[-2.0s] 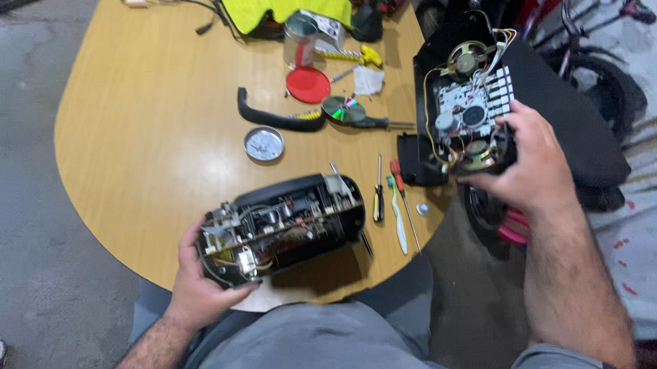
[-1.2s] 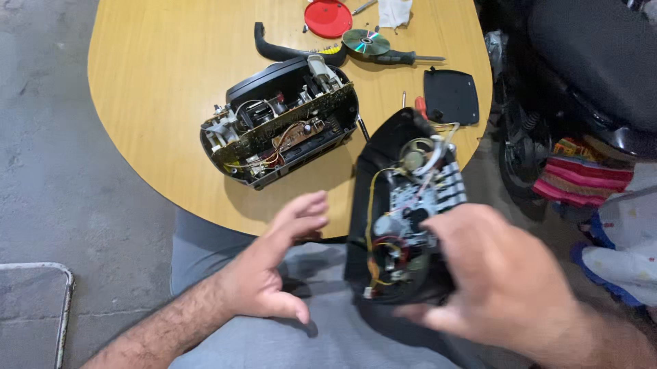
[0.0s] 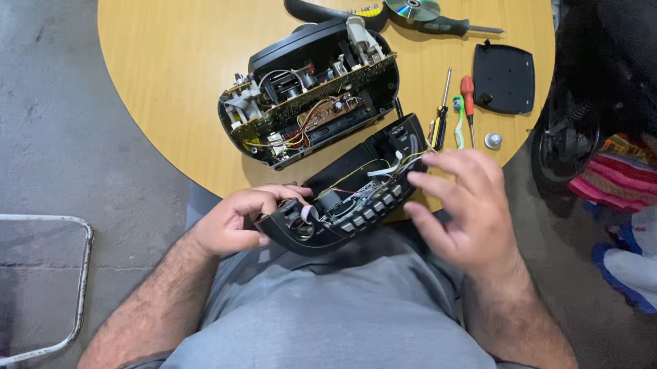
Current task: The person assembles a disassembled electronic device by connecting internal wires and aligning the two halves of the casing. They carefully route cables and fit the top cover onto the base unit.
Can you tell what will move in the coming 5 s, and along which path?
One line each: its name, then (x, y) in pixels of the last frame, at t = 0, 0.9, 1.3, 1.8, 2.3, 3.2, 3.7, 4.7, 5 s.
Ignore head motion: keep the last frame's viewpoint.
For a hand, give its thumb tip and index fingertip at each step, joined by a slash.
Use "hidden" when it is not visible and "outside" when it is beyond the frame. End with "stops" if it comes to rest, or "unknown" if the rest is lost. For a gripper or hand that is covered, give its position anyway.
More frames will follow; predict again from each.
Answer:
boombox front casing with buttons, speakers and wires: (349, 193) (352, 181) (352, 180) (349, 179) (352, 179) (355, 176) (361, 173) (356, 175) (356, 175)
left hand: (273, 239)/(261, 229) (277, 226)/(293, 224) (285, 231)/(299, 211) (289, 224)/(301, 201) (288, 209)/(308, 196) (300, 201)/(319, 189) (316, 209)/(333, 195) (278, 206)/(287, 182) (259, 165)/(209, 78)
right hand: (409, 207)/(412, 178) (399, 154)/(405, 127) (438, 157)/(426, 142) (486, 135)/(479, 124) (438, 163)/(452, 131) (397, 148)/(412, 133) (377, 150)/(379, 143) (384, 156)/(382, 158) (377, 160)/(378, 159)

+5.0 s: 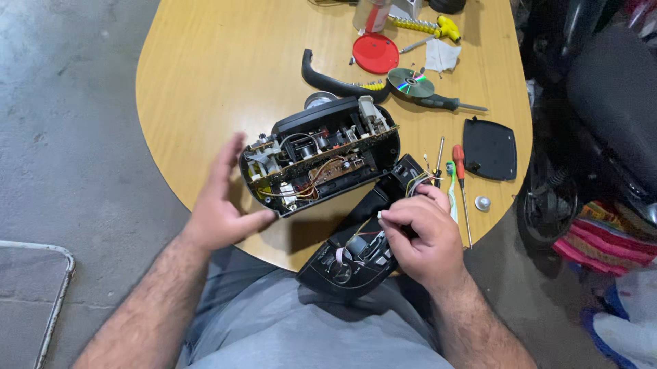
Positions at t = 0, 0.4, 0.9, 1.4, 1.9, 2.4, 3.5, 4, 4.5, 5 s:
boombox main body with circuit board and CD tray: (320, 157) (322, 162) (315, 168) (313, 168) (312, 171) (319, 191) (312, 191) (316, 201) (314, 202) (305, 200)
left hand: (274, 215)/(238, 135) (305, 240)/(262, 170) (283, 244)/(255, 179) (278, 99)/(295, 74) (313, 120)/(356, 104) (347, 131)/(361, 121) (340, 133)/(354, 117) (351, 138)/(369, 128) (346, 142)/(355, 137) (338, 145)/(345, 128)
right hand: (382, 218)/(384, 217) (382, 217)/(383, 216) (384, 211)/(380, 207) (391, 190)/(391, 192) (381, 172)/(378, 168) (375, 179)/(371, 177) (380, 163)/(376, 165) (381, 164)/(378, 167) (384, 169)/(385, 167) (375, 191)/(379, 178)

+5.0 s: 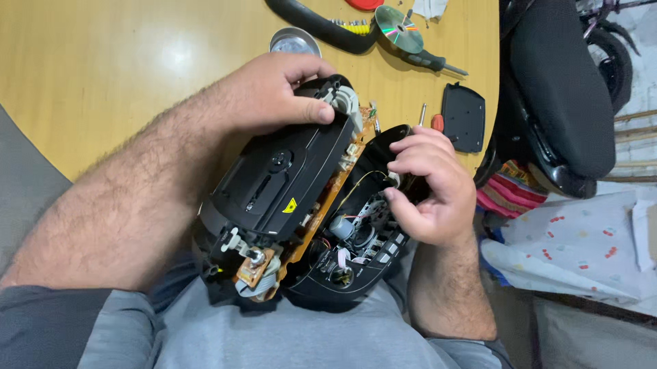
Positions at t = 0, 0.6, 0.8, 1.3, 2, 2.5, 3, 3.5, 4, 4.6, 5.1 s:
boombox main body with circuit board and CD tray: (285, 187) (293, 171) (291, 173) (305, 171) (324, 181) (318, 154) (316, 137) (314, 134) (311, 132) (309, 132) (306, 126)
boombox front casing with buttons, speakers and wires: (355, 225) (355, 225) (355, 225) (370, 219) (386, 226) (381, 226) (374, 231) stops
left hand: (332, 116)/(335, 89) (332, 102)/(340, 78) (332, 113)/(344, 74) (341, 117)/(357, 72) (311, 265)/(313, 160) (283, 225)/(277, 170) (252, 170)/(255, 118) (219, 139)/(256, 100) (222, 156)/(257, 101) (214, 141)/(253, 95) (211, 138)/(250, 92)
right hand: (386, 185)/(393, 170) (391, 271)/(408, 213) (361, 310)/(370, 245) (353, 326)/(372, 266) (392, 344)/(400, 275) (370, 339)/(389, 274) (426, 265)/(433, 207) (442, 170)/(424, 149) (461, 179)/(475, 175) (482, 213)/(514, 188) (473, 216)/(515, 186)

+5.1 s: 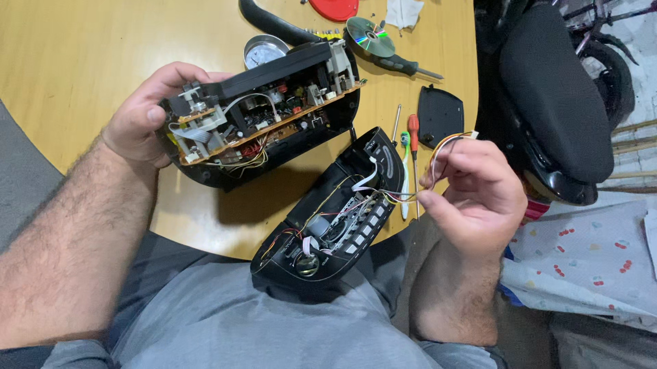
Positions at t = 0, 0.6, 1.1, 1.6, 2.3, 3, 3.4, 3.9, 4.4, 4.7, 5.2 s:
boombox main body with circuit board and CD tray: (263, 114) (264, 127) (265, 129) (266, 128) (264, 126) (257, 128) stops
left hand: (163, 117)/(208, 82) (160, 139)/(212, 95) (163, 132)/(215, 94) (168, 129)/(216, 93) (163, 109)/(212, 89) (161, 94)/(212, 85) (160, 93)/(210, 86) (163, 93)/(211, 88) (162, 92)/(211, 87) (163, 93)/(211, 86) (166, 95)/(216, 88)
right hand: (422, 193)/(455, 158) (430, 176)/(423, 163) (446, 200)/(464, 184) (466, 197)/(489, 177) (420, 208)/(412, 211) (467, 181)/(468, 173) (462, 151)/(467, 153) (462, 161)/(477, 132) (459, 174)/(488, 157) (416, 156)/(417, 139) (386, 184)/(379, 172)

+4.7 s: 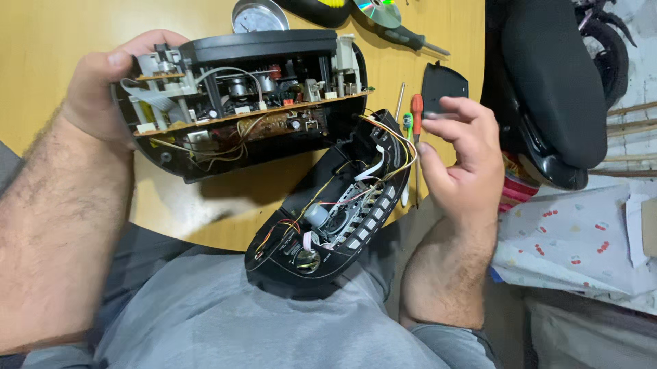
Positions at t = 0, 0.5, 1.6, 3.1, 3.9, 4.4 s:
right hand: (423, 143)/(425, 124) (390, 173)/(384, 160) (336, 200)/(324, 173) (312, 266)/(356, 209) (310, 282)/(289, 273) (335, 237)/(327, 232)

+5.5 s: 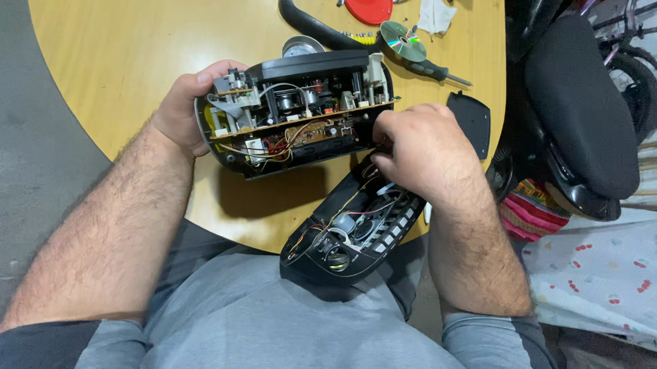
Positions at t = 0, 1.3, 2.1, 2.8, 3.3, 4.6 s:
left hand: (210, 81)/(250, 77) (213, 77)/(249, 78) (215, 78)/(251, 77) (219, 76)/(246, 81) (226, 75)/(259, 90) (232, 70)/(255, 90)
right hand: (379, 159)/(382, 141) (373, 142)/(377, 95) (393, 125)/(404, 122) (364, 128)/(362, 119) (373, 120)/(370, 117) (371, 118)/(372, 122)

